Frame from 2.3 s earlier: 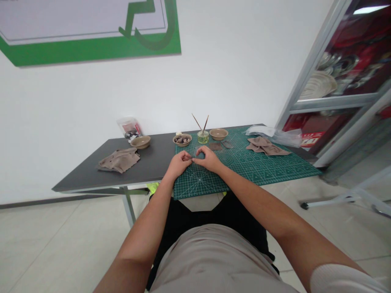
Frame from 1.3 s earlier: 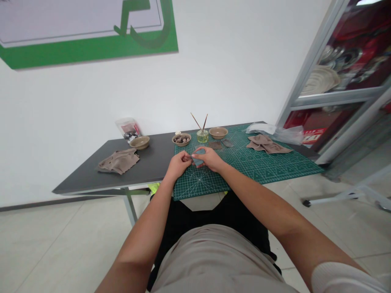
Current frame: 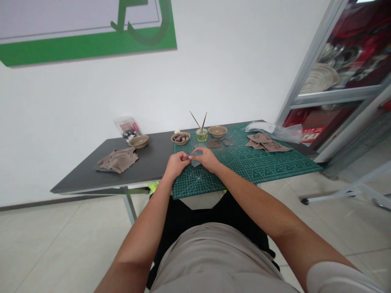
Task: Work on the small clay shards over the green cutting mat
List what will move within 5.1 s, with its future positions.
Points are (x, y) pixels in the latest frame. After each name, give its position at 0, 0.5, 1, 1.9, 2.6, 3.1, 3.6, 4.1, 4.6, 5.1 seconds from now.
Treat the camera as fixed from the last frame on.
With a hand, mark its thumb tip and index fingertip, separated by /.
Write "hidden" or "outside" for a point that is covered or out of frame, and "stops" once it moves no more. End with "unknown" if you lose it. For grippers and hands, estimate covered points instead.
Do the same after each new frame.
left hand: (190, 161)/(189, 161) (191, 160)/(190, 160) (192, 160)/(191, 160) (191, 161)/(190, 161) (191, 161)/(189, 161) (192, 160)/(188, 159) (191, 160)/(188, 158) (190, 160)/(187, 158) (190, 159)/(187, 157) (190, 157)/(188, 152)

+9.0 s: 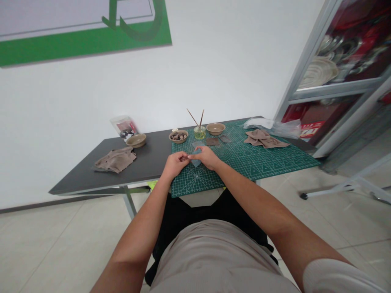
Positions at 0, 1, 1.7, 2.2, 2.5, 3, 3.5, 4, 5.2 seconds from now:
left hand: (189, 160)/(189, 160) (190, 160)/(187, 159) (190, 159)/(186, 157) (190, 158)/(187, 157) (190, 158)/(187, 156) (188, 156)/(185, 153) (190, 157)/(187, 155) (190, 158)/(187, 155) (190, 159)/(190, 154)

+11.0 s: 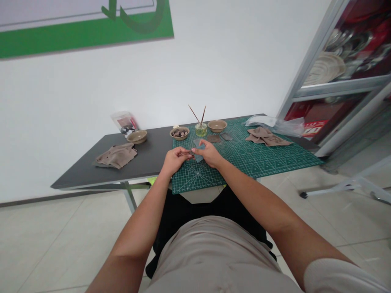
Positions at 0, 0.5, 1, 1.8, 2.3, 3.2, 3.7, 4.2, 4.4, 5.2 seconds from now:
small dark clay shard: (189, 152) (186, 152) (187, 152) (175, 145) (171, 145) (173, 148) (173, 146) (175, 147) (177, 147) (180, 148)
blue-gray sandpaper square: (199, 155) (196, 157) (197, 156) (192, 144) (186, 146) stops
wooden-handled paintbrush: (203, 116) (203, 116) (203, 116) (203, 116) (203, 116) (204, 115) (206, 114) (204, 111) (204, 111) (209, 126)
left hand: (192, 156)/(190, 153) (190, 156)/(188, 151) (191, 157)/(189, 153) (177, 144)/(174, 144) (175, 145)/(171, 143) (178, 146)/(175, 145) (178, 147)/(175, 145) (180, 147)/(179, 144) (181, 147)/(180, 143) (182, 147)/(177, 145)
right hand: (191, 149)/(200, 147) (188, 154)/(196, 151) (188, 155)/(196, 150) (191, 139)/(194, 140) (184, 148)/(185, 141) (200, 111)/(208, 106) (206, 113)/(207, 113) (204, 107)/(205, 112) (204, 105)/(205, 111) (219, 117)/(217, 122)

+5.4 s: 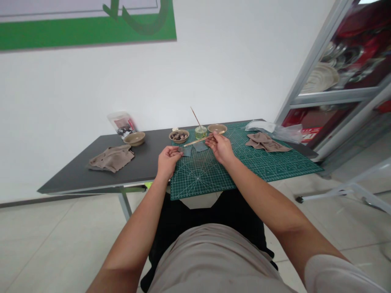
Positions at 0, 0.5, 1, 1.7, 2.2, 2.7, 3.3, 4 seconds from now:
wooden-handled paintbrush: (203, 139) (202, 143) (201, 143) (202, 144) (224, 122) (210, 112) stops
right hand: (214, 130)/(212, 135) (209, 135)/(208, 139) (208, 136)/(208, 140) (209, 137)/(210, 141) (229, 116)/(227, 121) (211, 104)/(211, 107) (209, 104)/(210, 107) (206, 106)/(208, 109)

